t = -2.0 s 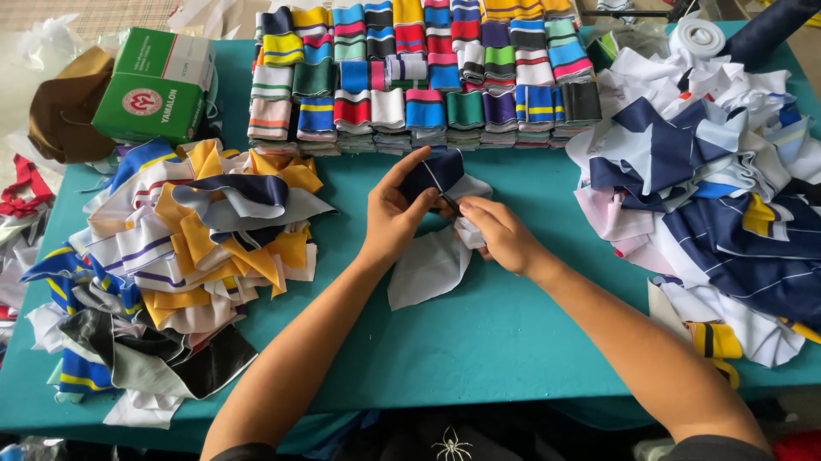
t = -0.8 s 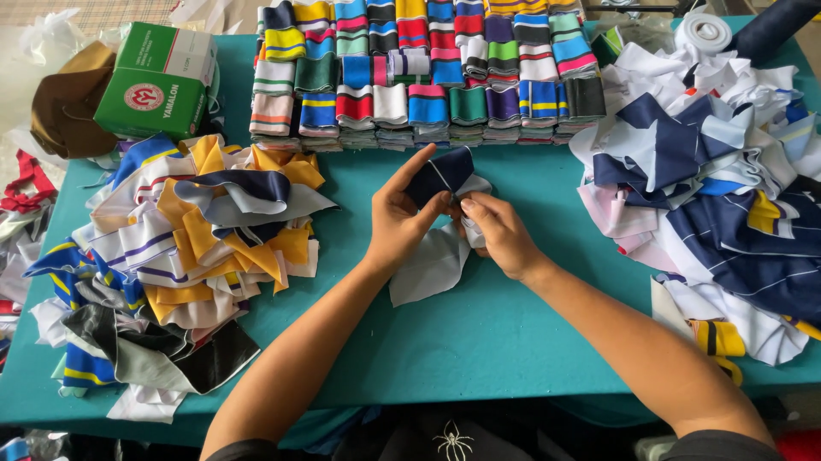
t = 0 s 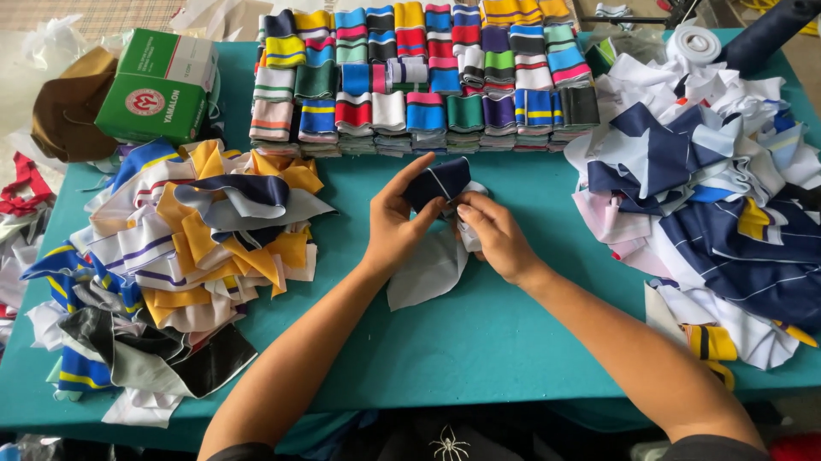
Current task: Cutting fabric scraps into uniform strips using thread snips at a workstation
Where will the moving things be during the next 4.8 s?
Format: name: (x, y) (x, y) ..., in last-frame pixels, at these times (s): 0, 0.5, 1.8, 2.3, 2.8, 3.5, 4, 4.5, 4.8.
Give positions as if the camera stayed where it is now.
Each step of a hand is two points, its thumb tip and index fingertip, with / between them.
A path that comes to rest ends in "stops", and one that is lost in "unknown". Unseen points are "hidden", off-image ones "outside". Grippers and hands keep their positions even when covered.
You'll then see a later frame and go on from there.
navy fabric strip with white pinstripes: (437, 193) (438, 193) (471, 192) (513, 210) (475, 165) (463, 198) (476, 166) (440, 185) (443, 189)
thread snips with white wrapped handle: (467, 230) (469, 230) (517, 179) (494, 152) (531, 118) (502, 175) (562, 145) (509, 183) (498, 188)
left hand: (444, 201)/(428, 154) (445, 201)/(427, 152) (482, 267)/(499, 228) (506, 215)/(532, 200) (483, 186)/(483, 99) (459, 198)/(459, 164) (377, 183)/(401, 154) (474, 217)/(463, 207) (448, 201)/(430, 173)
right hand: (460, 204)/(447, 213) (461, 206)/(447, 210) (525, 144)/(497, 121) (468, 157)/(472, 130) (482, 127)/(500, 137) (472, 181)/(478, 174) (527, 138)/(530, 153) (481, 191)/(482, 189) (468, 194)/(477, 198)

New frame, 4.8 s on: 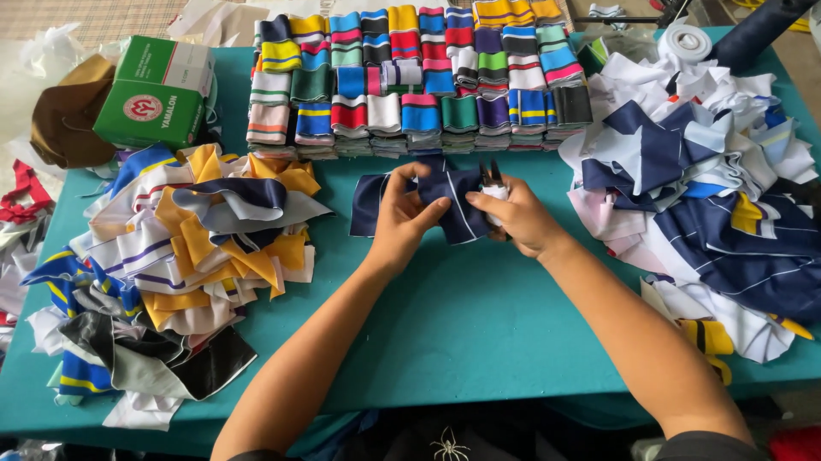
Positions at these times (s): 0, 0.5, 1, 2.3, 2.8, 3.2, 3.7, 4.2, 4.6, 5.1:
navy fabric strip with white pinstripes: (439, 190) (424, 180) (429, 185) (425, 177) (424, 177) (426, 179) stops
thread snips with white wrapped handle: (494, 187) (493, 179) (504, 178) (467, 229) stops
left hand: (444, 202)/(426, 174) (447, 193)/(469, 182) (451, 203)/(461, 187) (445, 195)/(422, 141) (445, 195)/(420, 139) (449, 200)/(426, 141) (448, 198)/(422, 139) (455, 208)/(431, 142) (453, 206)/(427, 139) (457, 214)/(431, 143)
right hand: (464, 194)/(473, 198) (467, 185)/(470, 189) (473, 185)/(478, 174) (465, 197)/(448, 215) (463, 200)/(449, 220) stops

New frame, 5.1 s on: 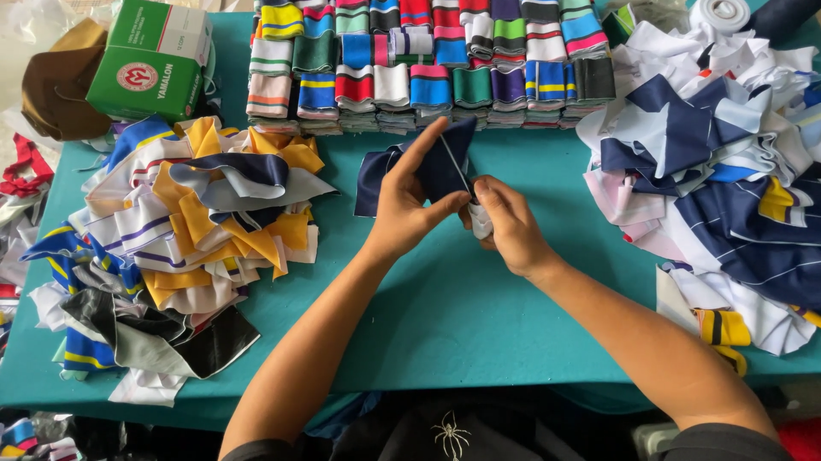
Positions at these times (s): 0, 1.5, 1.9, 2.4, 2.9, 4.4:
navy fabric strip with white pinstripes: (436, 166) (450, 176) (453, 177) (458, 179) (463, 181) (446, 175)
thread snips with white wrapped handle: (478, 215) (486, 218) (488, 215) (491, 215) (495, 212) (531, 158)
left hand: (467, 198)/(442, 121) (475, 210)/(454, 128) (481, 213)/(461, 133) (483, 217)/(464, 133) (485, 222)/(470, 140) (481, 199)/(459, 115)
right hand: (481, 179)/(464, 208) (485, 181)/(471, 205) (488, 178)/(478, 205) (491, 175)/(486, 206) (492, 171)/(490, 205) (514, 150)/(503, 156)

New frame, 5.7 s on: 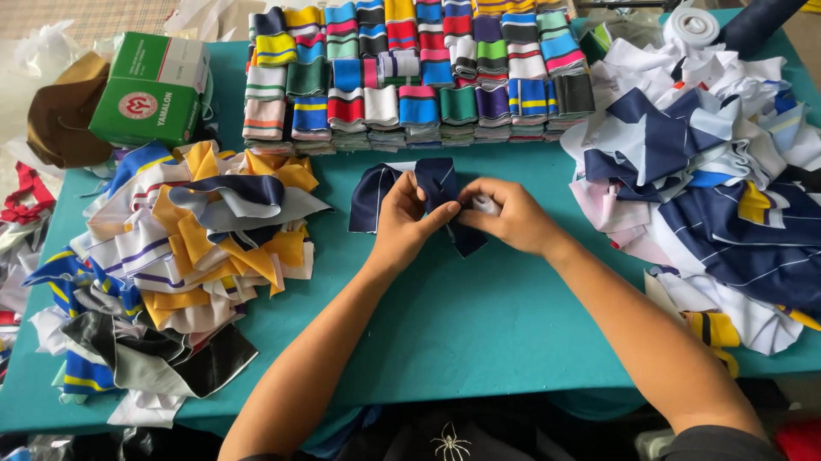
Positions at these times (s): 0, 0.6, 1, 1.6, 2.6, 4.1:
thread snips with white wrapped handle: (484, 204) (490, 189) (489, 190) (494, 193) (509, 166) (468, 224)
left hand: (461, 203)/(428, 204) (444, 186)/(437, 202) (432, 182)/(437, 205) (430, 197)/(389, 149) (428, 190)/(418, 146) (447, 203)/(433, 152)
right hand: (456, 216)/(458, 202) (466, 199)/(471, 193) (463, 202)/(471, 192) (462, 201)/(467, 191) (488, 167)/(487, 158) (464, 200)/(447, 211)

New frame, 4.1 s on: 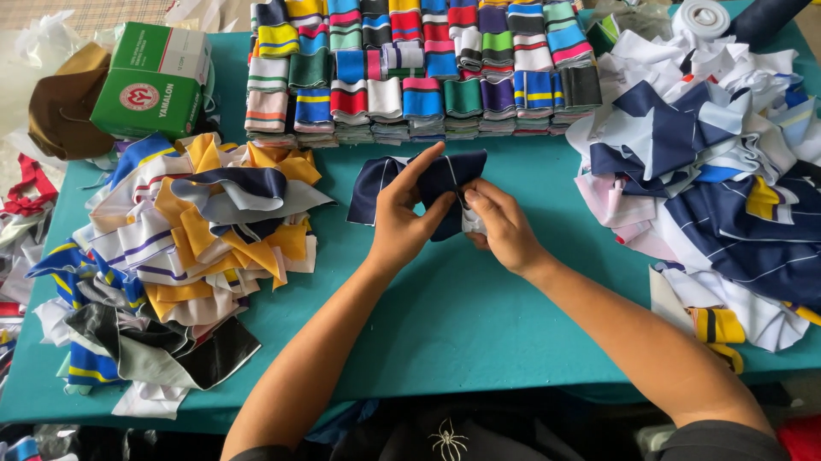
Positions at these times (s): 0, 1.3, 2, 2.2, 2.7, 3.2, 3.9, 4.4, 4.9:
navy fabric strip with white pinstripes: (439, 179) (442, 176) (446, 178) (448, 179) (455, 180) (460, 184) (462, 186) (467, 190) (444, 182)
thread snips with white wrapped handle: (472, 216) (479, 215) (481, 213) (482, 212) (486, 211) (489, 210) (492, 211) (495, 211) (490, 205)
left hand: (451, 195)/(438, 142) (465, 204)/(430, 134) (469, 209)/(434, 136) (475, 214)/(443, 139) (476, 220)/(448, 145) (486, 226)/(458, 143) (490, 231)/(462, 147) (493, 235)/(469, 152) (470, 213)/(435, 134)
right hand: (468, 193)/(451, 203) (475, 188)/(461, 196) (477, 185)/(465, 194) (479, 182)/(469, 194) (482, 180)/(475, 196) (483, 179)/(476, 189) (483, 173)/(476, 183) (489, 172)/(486, 189) (479, 181)/(472, 189)

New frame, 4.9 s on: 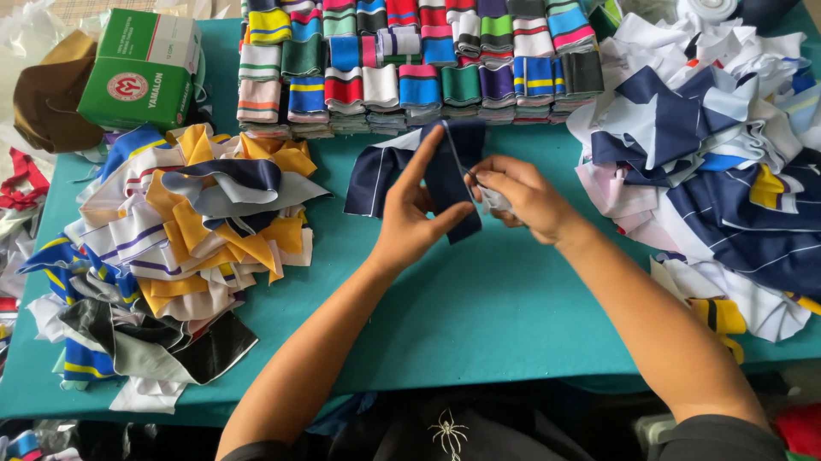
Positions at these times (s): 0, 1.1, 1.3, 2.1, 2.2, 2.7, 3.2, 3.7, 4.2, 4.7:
thread snips with white wrapped handle: (490, 196) (491, 180) (480, 195) (477, 190) (478, 189) (480, 185) (479, 185) (479, 186) (481, 186) (496, 174)
left hand: (469, 204)/(433, 123) (465, 188)/(458, 211) (435, 187)/(429, 206) (436, 188)/(431, 200) (437, 186)/(429, 200) (444, 182)/(427, 203) (444, 181)/(428, 204) (437, 180)/(429, 202) (433, 178)/(431, 197) (435, 190)/(399, 137)
right hand: (479, 171)/(472, 180) (463, 182)/(466, 175) (453, 198)/(457, 191) (449, 198)/(455, 191) (447, 198)/(452, 191) (448, 199)/(455, 191) (447, 198)/(456, 195) (444, 198)/(453, 194) (452, 192)/(464, 191) (464, 179)/(473, 172)

